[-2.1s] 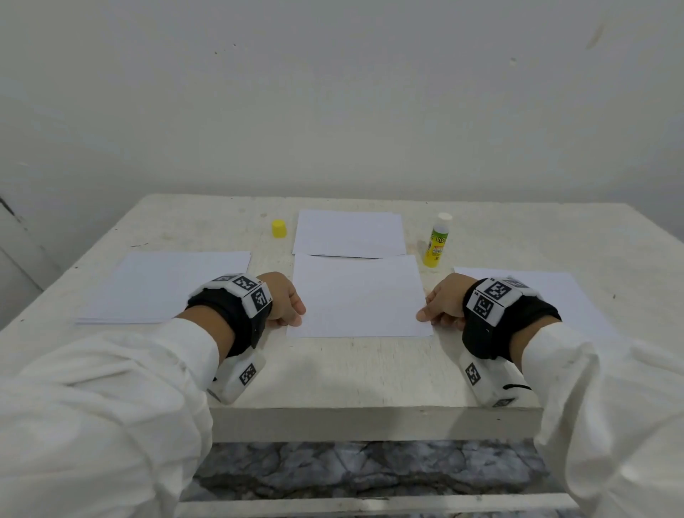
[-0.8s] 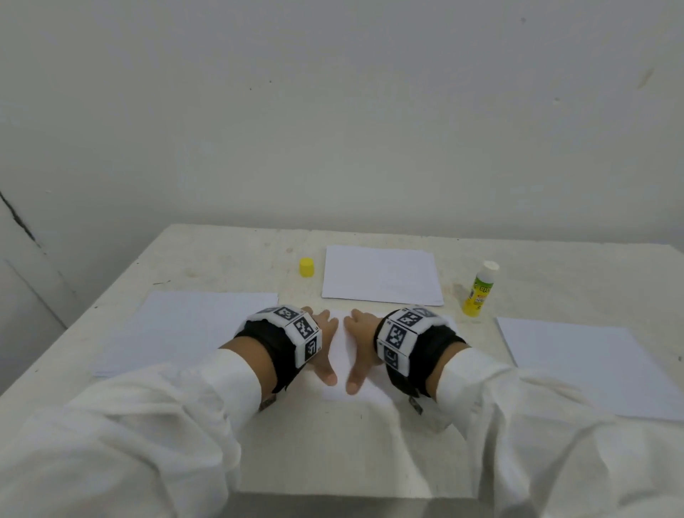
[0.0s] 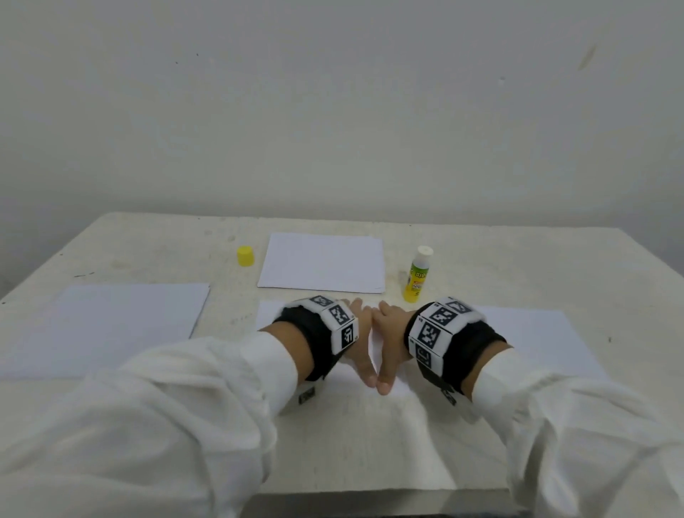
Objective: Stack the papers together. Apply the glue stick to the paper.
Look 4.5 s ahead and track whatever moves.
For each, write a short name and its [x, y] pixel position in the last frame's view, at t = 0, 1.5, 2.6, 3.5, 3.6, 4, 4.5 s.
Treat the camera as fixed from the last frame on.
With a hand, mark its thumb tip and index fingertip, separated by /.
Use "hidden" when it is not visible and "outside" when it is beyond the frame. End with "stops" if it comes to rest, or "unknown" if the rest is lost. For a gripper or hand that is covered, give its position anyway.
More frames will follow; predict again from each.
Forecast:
white paper sheet: [340, 361] [340, 361] [313, 266] [323, 260] stops
left hand: [375, 388]/[367, 310] [271, 380]/[273, 279] [255, 280]/[266, 255] [291, 295]/[281, 246] [299, 298]/[290, 251] [423, 353]/[412, 329] [477, 364]/[445, 298]
right hand: [381, 388]/[368, 305] [400, 388]/[374, 304] [352, 283]/[367, 281] [350, 298]/[370, 286] [355, 304]/[370, 292] [507, 367]/[533, 356] [509, 387]/[552, 376]

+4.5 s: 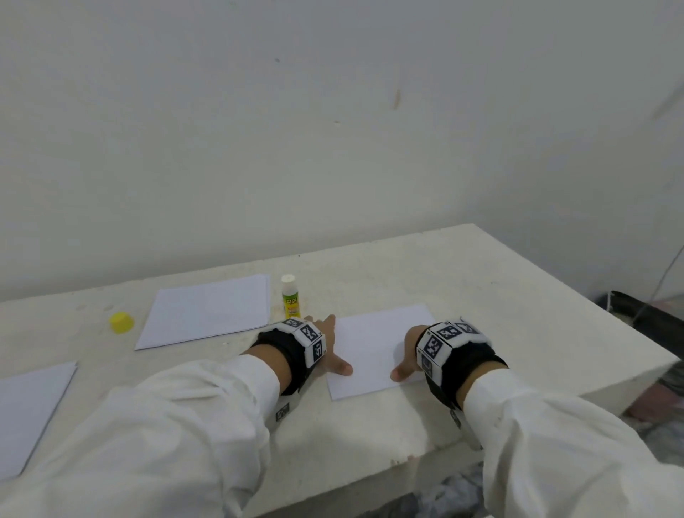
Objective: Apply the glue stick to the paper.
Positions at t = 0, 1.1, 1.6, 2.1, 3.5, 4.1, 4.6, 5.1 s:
yellow glue stick: [291, 298] [291, 298] [291, 298] [291, 298] [131, 339] [251, 321] [143, 350] [96, 404]
white paper sheet: [379, 348] [386, 343] [376, 337] [254, 381] [261, 387] stops
left hand: [354, 369]/[326, 316] [342, 365]/[345, 355] [326, 370]/[331, 346] [184, 423]/[195, 393] [128, 444]/[153, 384] [130, 447]/[150, 375] [120, 459]/[137, 362] [116, 460]/[144, 371]
right hand: [384, 382]/[416, 362] [384, 403]/[356, 392] [428, 377]/[417, 361] [334, 328]/[339, 320] [121, 342]/[140, 333] [238, 321]/[259, 314] [138, 352]/[155, 348] [96, 412]/[108, 405]

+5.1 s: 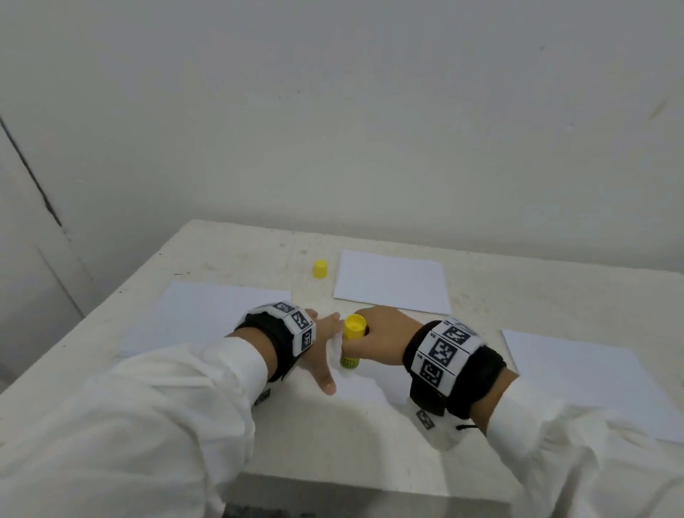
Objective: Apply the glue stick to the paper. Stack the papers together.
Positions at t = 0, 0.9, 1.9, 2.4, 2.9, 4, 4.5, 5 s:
yellow glue stick: [353, 341] [480, 320] [492, 367] [518, 297] [484, 298] stops
left hand: [331, 389]/[343, 320] [331, 392]/[348, 323] [424, 383]/[427, 335] [424, 387]/[421, 336] [422, 388]/[417, 342] [191, 344]/[187, 302] [194, 344]/[185, 307] [193, 342]/[166, 291]
right hand: [342, 346]/[358, 345] [466, 318]/[484, 324] [471, 369]/[494, 370] [507, 300]/[511, 309] [479, 308]/[483, 297] [241, 337]/[281, 308] [247, 330]/[272, 308] [245, 329]/[247, 321]

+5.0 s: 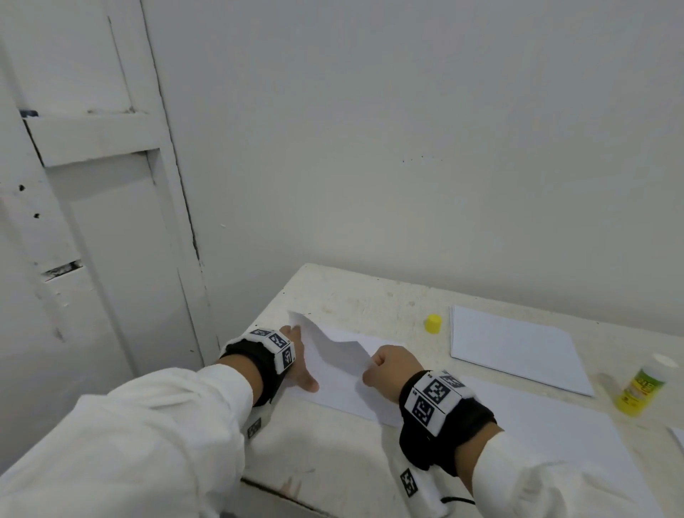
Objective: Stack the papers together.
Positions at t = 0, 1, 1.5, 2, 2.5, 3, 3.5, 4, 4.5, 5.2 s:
white paper sheet: [340, 352] [336, 350] [333, 347] [377, 336] [566, 426] [556, 439] stops
right hand: [374, 377]/[383, 371] [378, 359]/[374, 368] [372, 367]/[380, 374] [426, 373]/[434, 377] [643, 499]/[662, 504] [648, 517]/[653, 511] outside/[656, 510] outside/[660, 514] [631, 495]/[654, 500] [646, 509]/[649, 493]

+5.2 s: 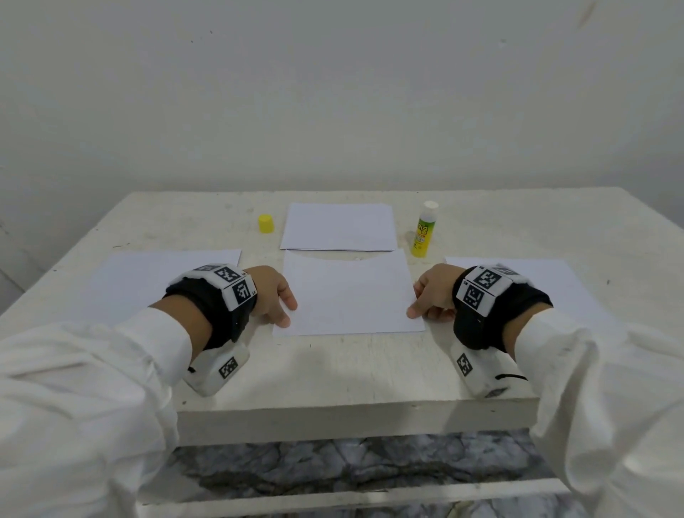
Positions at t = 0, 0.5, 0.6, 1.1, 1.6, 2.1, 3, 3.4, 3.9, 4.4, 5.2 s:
white paper sheet: [348, 294] [348, 293] [348, 293] [345, 298] [348, 298] [348, 298] [348, 298] [348, 298] [343, 295] [330, 222] [343, 225]
left hand: [287, 322]/[292, 307] [287, 324]/[291, 308] [288, 323]/[293, 308] [290, 324]/[293, 277] [287, 331]/[290, 266] [338, 331]/[329, 263] [303, 335]/[294, 272] [301, 334]/[304, 252] [289, 297]/[305, 276] [280, 224]/[293, 212] [323, 236]/[319, 228]
right hand: [411, 319]/[416, 307] [409, 318]/[417, 309] [409, 317]/[417, 309] [394, 320]/[409, 297] [339, 326]/[336, 260] [398, 326]/[399, 276] [400, 327]/[392, 261] [400, 329]/[390, 267] [401, 335]/[393, 254] [385, 234]/[378, 230] [382, 250]/[387, 247]

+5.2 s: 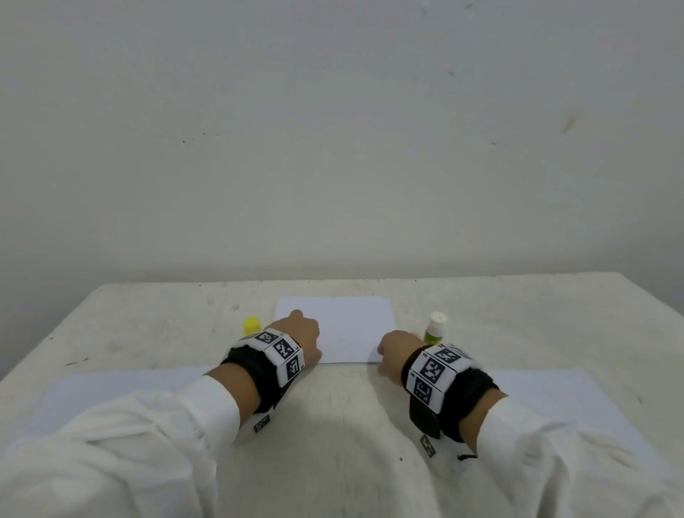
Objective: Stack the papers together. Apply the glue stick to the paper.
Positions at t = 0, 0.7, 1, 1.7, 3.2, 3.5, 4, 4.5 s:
yellow glue stick: [434, 330] [434, 330] [434, 330] [434, 330] [434, 330] [429, 341] [361, 342] [282, 369]
white paper sheet: [556, 406] [556, 406] [556, 406] [561, 429] [374, 447] [354, 443] [324, 442] [324, 442]
left hand: [317, 347]/[313, 333] [517, 437]/[468, 385] [521, 439]/[466, 360] [512, 428]/[520, 415] [313, 449]/[317, 412] [287, 461]/[289, 405] [289, 465]/[288, 406] [272, 489]/[284, 408]
right hand: [385, 361]/[390, 353] [572, 466]/[597, 445] [575, 468]/[616, 453] [576, 463]/[568, 418] [461, 377]/[468, 363] [418, 359]/[432, 354] [355, 344]/[369, 338] [277, 369]/[287, 354]

